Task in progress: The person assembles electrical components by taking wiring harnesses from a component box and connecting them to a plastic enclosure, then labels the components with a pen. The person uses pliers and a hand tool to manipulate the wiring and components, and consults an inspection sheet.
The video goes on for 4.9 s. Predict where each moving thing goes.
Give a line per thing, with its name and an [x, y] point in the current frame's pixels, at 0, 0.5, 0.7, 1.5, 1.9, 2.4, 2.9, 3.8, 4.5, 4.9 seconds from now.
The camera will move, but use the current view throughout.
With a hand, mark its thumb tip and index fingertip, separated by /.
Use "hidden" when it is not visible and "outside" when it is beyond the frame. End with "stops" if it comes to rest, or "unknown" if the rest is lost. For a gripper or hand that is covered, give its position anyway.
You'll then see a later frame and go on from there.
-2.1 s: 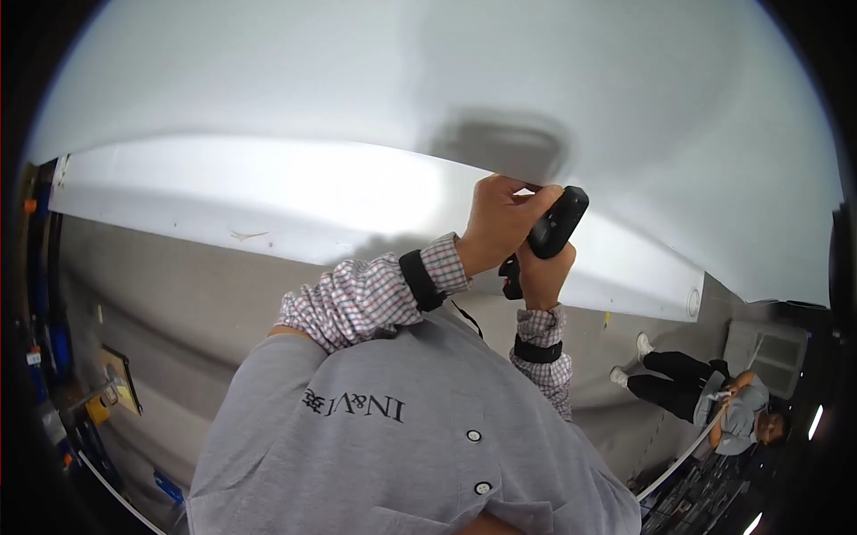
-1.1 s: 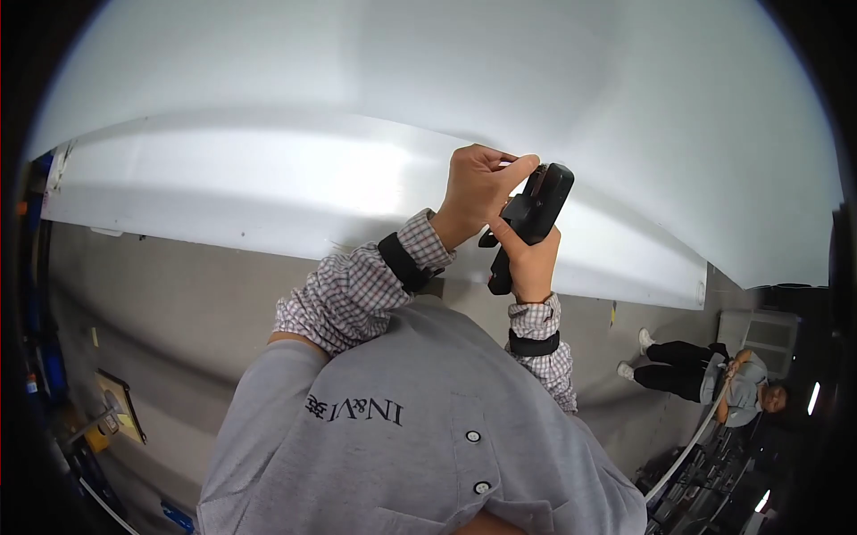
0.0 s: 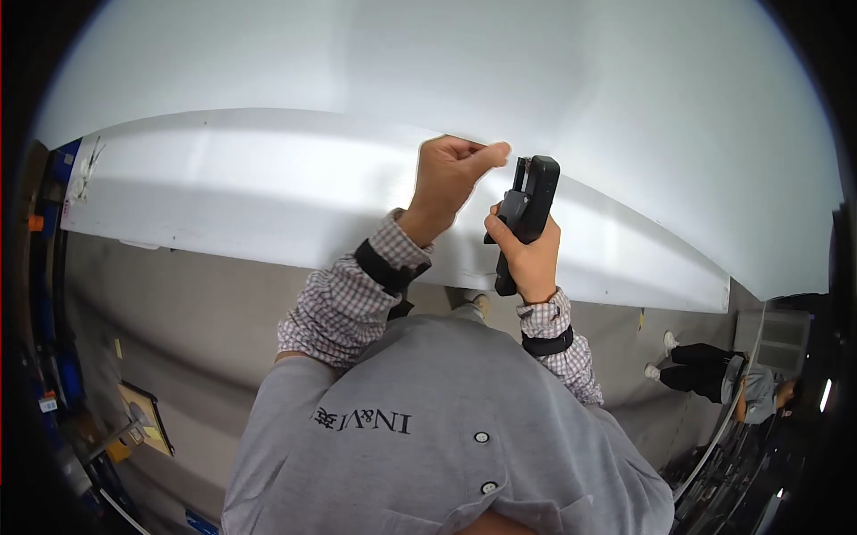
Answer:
black plier stapler: [528, 209] [527, 196] [522, 190] [532, 208] [528, 208] [541, 211] [547, 201] [556, 211] [548, 208] [545, 207]
left hand: [502, 146]/[500, 157] [516, 152]/[514, 161] [511, 142]/[513, 152] [526, 176]/[523, 179] [526, 180]/[524, 182] [537, 181]/[533, 181] [547, 169]/[542, 174] [545, 179]/[539, 181] [553, 177]/[550, 176] [555, 184]/[552, 182]
right hand: [489, 223]/[503, 211] [488, 209]/[496, 207] [483, 203]/[493, 209] [508, 215]/[512, 210] [506, 215]/[511, 213] [515, 214]/[521, 212] [524, 210]/[532, 202] [534, 215]/[536, 208] [526, 213]/[530, 206] [521, 211]/[523, 213]

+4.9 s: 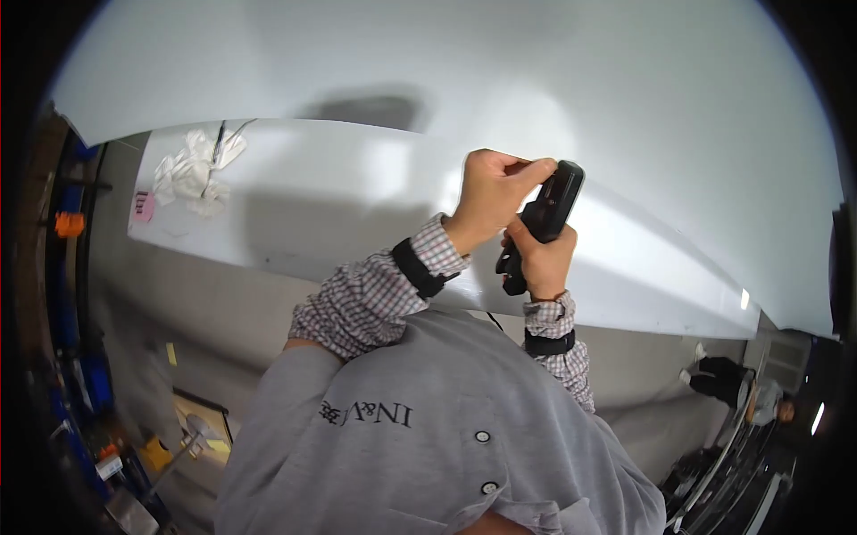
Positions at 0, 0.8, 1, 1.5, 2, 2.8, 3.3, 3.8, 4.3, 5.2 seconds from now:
black plier stapler: [548, 213] [588, 231] [607, 238] [609, 230] [546, 203] [569, 225] [595, 227] [506, 197] [496, 189] [612, 276]
left hand: [548, 168]/[548, 170] [563, 129]/[569, 138] [587, 145]/[592, 146] [521, 107]/[531, 126] [428, 60]/[434, 77] [502, 96]/[515, 126] [504, 95]/[516, 114] [373, 75]/[390, 83] [383, 76]/[397, 89] [422, 134]/[426, 142]
right hand: [508, 218]/[515, 223] [524, 219]/[546, 214] [541, 218]/[561, 220] [547, 213]/[566, 215] [464, 200]/[496, 198] [470, 212]/[496, 207] [507, 212]/[531, 215] [375, 190]/[413, 191] [357, 172]/[389, 178] [546, 278]/[609, 259]

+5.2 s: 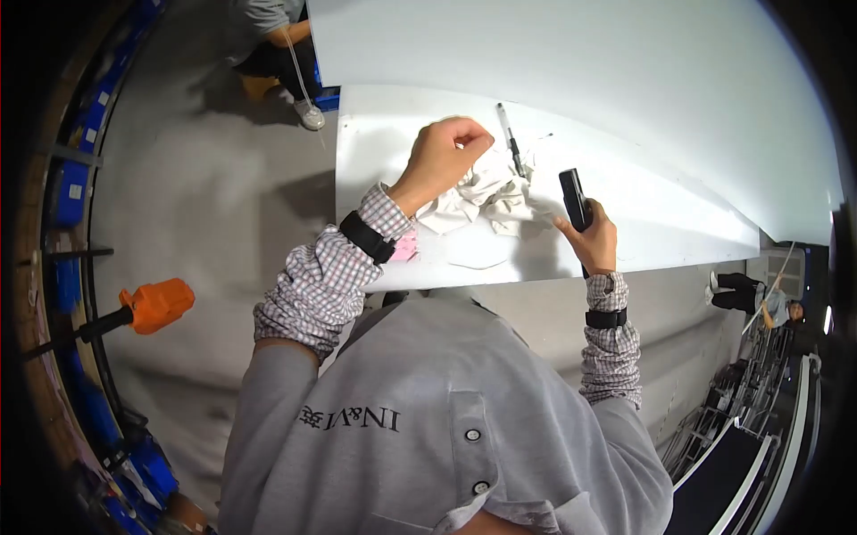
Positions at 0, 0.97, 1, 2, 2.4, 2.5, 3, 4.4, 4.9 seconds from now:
black plier stapler: [577, 209] [565, 84] [559, 61] outside stops
thin metal rod: hidden [580, 3] outside outside outside outside outside outside outside
left hand: [492, 141]/[489, 144] outside/[575, 2] outside outside outside outside outside outside outside
right hand: [554, 220]/[583, 204] [587, 19]/[591, 17] outside outside outside outside outside outside outside

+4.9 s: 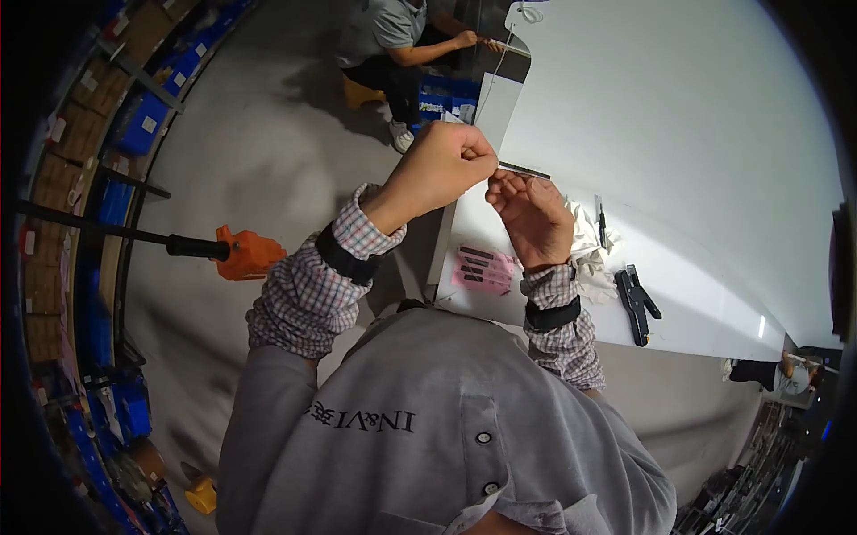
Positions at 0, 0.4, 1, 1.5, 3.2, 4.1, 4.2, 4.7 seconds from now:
black plier stapler: [636, 302] [636, 302] [636, 302] [636, 302] [664, 304] [606, 295] [590, 287] [525, 230]
thin metal rod: [514, 169] [506, 155] [497, 166] [488, 162] [525, 160] [494, 166] [494, 166] [486, 176]
left hand: [493, 162]/[490, 164] [488, 149]/[481, 150] [506, 180]/[506, 168] [505, 165]/[506, 169] [655, 212]/[644, 231] [545, 176]/[540, 188] [546, 177]/[541, 188] [522, 170]/[523, 180]
right hand: [534, 181]/[511, 168] [527, 157]/[511, 161] [532, 166]/[524, 178] [536, 174]/[528, 183] [689, 319]/[713, 294] [612, 320]/[608, 277] [583, 315]/[587, 272] [491, 240]/[511, 212]

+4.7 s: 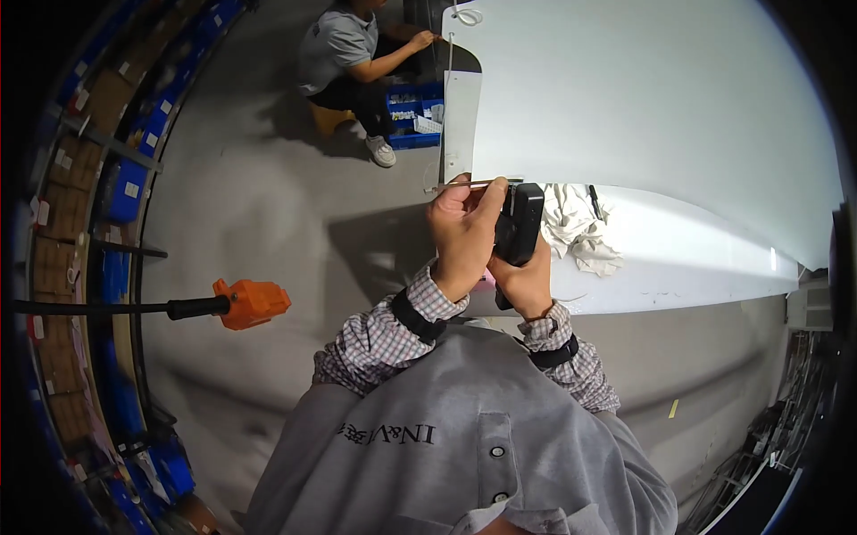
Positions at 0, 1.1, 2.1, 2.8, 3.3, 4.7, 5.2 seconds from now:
black plier stapler: [518, 230] [525, 215] [559, 220] [418, 242] [278, 164] [442, 70] [417, 21]
thin metal rod: [469, 185] [465, 225] [482, 235] [441, 104] [441, 104] hidden [467, 112]
left hand: [499, 182]/[502, 191] [502, 186]/[505, 178] [544, 202]/[541, 189] [256, 157]/[255, 143] [133, 114]/[135, 110] [505, 15]/[507, 25] [508, 18]/[502, 21]
right hand: [484, 256]/[499, 223] [485, 238]/[490, 208] [518, 233]/[524, 228] [422, 258]/[425, 247] [263, 190]/[274, 176] [445, 45]/[458, 59] [444, 2]/[460, 5]

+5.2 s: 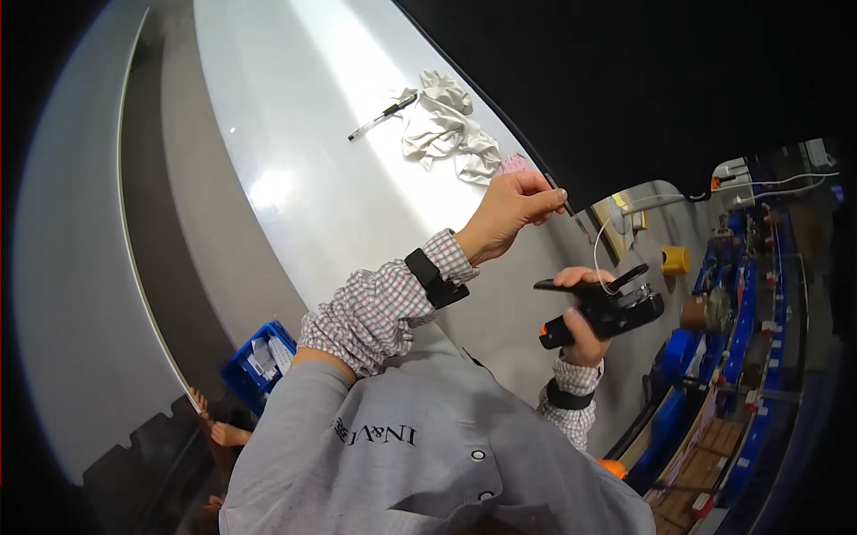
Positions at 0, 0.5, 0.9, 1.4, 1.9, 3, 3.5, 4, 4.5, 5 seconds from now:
black plier stapler: [603, 309] [537, 384] [542, 268] [557, 244] [557, 246] [560, 247] [563, 241] [527, 279] [531, 215] [531, 160]
thin metal rod: [569, 210] [581, 241] [586, 249] [584, 255] [587, 258] [592, 259] [599, 254] [589, 250] [578, 192] hidden
left hand: [560, 193]/[558, 202] [574, 205]/[570, 207] [587, 193]/[582, 194] [588, 194]/[582, 193] [587, 195]/[585, 194] [585, 198]/[586, 197] [586, 198]/[586, 195] [582, 197]/[583, 194] [432, 188]/[433, 182] [298, 269]/[301, 258]
right hand: [567, 314]/[585, 273] [537, 370]/[536, 366] [505, 268]/[527, 258] [518, 226]/[558, 217] [516, 227]/[553, 216] [518, 229]/[553, 213] [523, 220]/[544, 215] [497, 281]/[526, 270] [571, 193]/[597, 190] [520, 166]/[545, 145]

